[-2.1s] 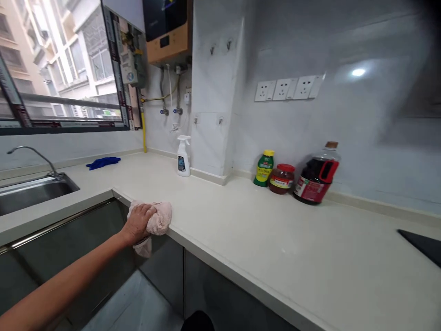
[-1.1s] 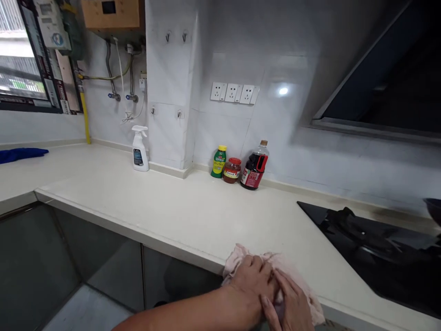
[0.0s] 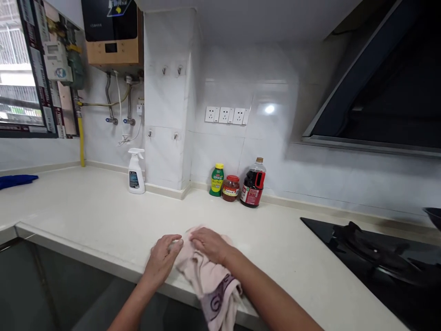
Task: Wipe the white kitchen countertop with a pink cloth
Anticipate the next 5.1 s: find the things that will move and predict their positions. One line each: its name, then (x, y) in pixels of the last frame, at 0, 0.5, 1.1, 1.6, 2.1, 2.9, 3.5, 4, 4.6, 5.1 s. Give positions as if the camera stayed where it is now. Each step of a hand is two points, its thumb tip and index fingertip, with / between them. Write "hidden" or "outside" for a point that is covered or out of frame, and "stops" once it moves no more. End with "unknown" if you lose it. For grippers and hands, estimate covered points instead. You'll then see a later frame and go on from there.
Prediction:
pink cloth: (208, 271) (239, 266) (210, 227) (259, 228) (303, 245) outside (381, 324) (299, 249) (216, 264) (352, 301)
left hand: (179, 241)/(182, 240) (188, 253)/(188, 247) (188, 255)/(187, 245) unknown
right hand: (193, 244)/(189, 246) (231, 261)/(233, 246) (199, 222)/(200, 214) (248, 218)/(248, 212) (292, 234)/(294, 228) outside (358, 313)/(356, 300) (281, 228)/(285, 224) (197, 271)/(192, 252) (323, 270)/(320, 260)

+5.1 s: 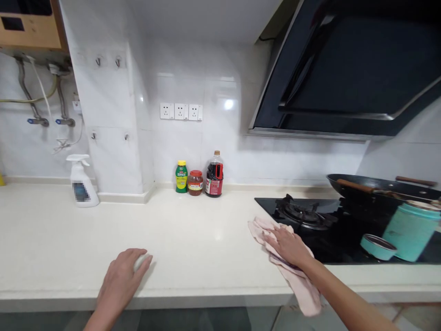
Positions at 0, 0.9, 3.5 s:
pink cloth: (286, 257) (164, 286) outside
right hand: (267, 240)/(266, 232) (134, 308)/(131, 293) outside

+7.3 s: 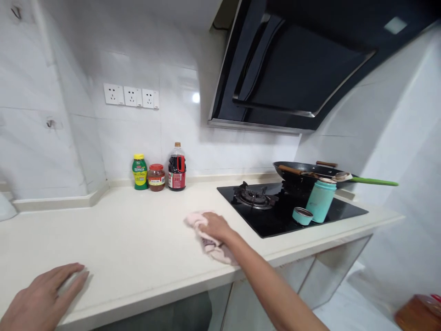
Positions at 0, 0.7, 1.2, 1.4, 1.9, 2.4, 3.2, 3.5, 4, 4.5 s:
pink cloth: (211, 237) (269, 252) (119, 300) (133, 304) (261, 267) (178, 287) (205, 256) (220, 250) (229, 241) (216, 216)
left hand: (82, 276)/(81, 272) (86, 277)/(86, 270) (84, 277)/(83, 272) (83, 278)/(82, 272) (82, 278)/(84, 273) (82, 281)/(84, 273) (78, 283)/(82, 275) (78, 283)/(82, 274) (77, 284)/(82, 276) (79, 280)/(83, 272)
right hand: (200, 227)/(201, 219) (266, 244)/(269, 242) outside/(100, 305) outside/(123, 311) (255, 272)/(257, 256) (169, 321)/(165, 286) (205, 241)/(208, 232) (234, 230)/(237, 220) (236, 251)/(234, 246) (214, 218)/(215, 214)

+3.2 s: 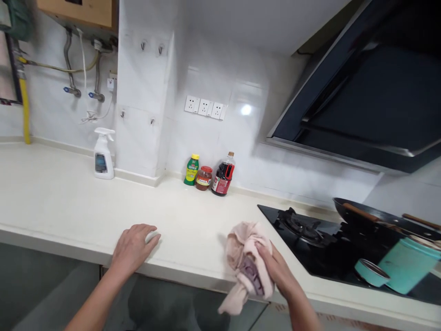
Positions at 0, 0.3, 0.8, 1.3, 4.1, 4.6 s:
pink cloth: (248, 259) (263, 261) (272, 257) (259, 229) (250, 225) (177, 244)
right hand: (255, 245)/(254, 239) (285, 247)/(286, 239) (278, 269)/(275, 263) (256, 229)/(256, 226) (245, 226)/(244, 226) (181, 262)/(174, 248)

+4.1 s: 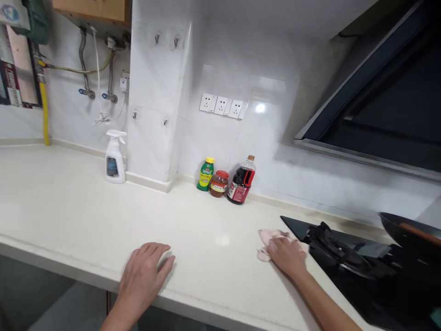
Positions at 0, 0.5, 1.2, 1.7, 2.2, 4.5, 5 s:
pink cloth: (279, 245) (195, 271) (296, 300) (194, 289) outside (199, 297) (107, 264)
left hand: (169, 257)/(170, 251) (166, 257)/(168, 253) (170, 255)/(169, 249) (168, 256)/(168, 252) (171, 256)/(169, 251) (208, 323)/(205, 290) (120, 266)/(114, 258)
right hand: (272, 245)/(271, 245) (200, 293)/(190, 273) (293, 303)/(293, 299) outside/(183, 307) outside unknown

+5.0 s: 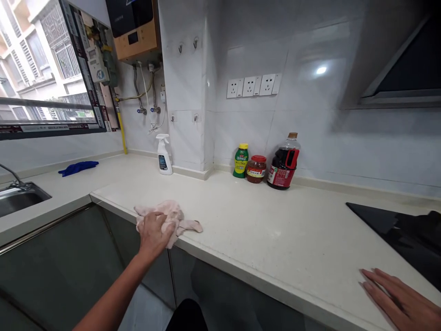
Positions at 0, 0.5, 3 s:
pink cloth: (164, 221) (301, 294) (267, 277)
left hand: (172, 224)/(168, 220) outside/(337, 322) (298, 327)/(290, 277)

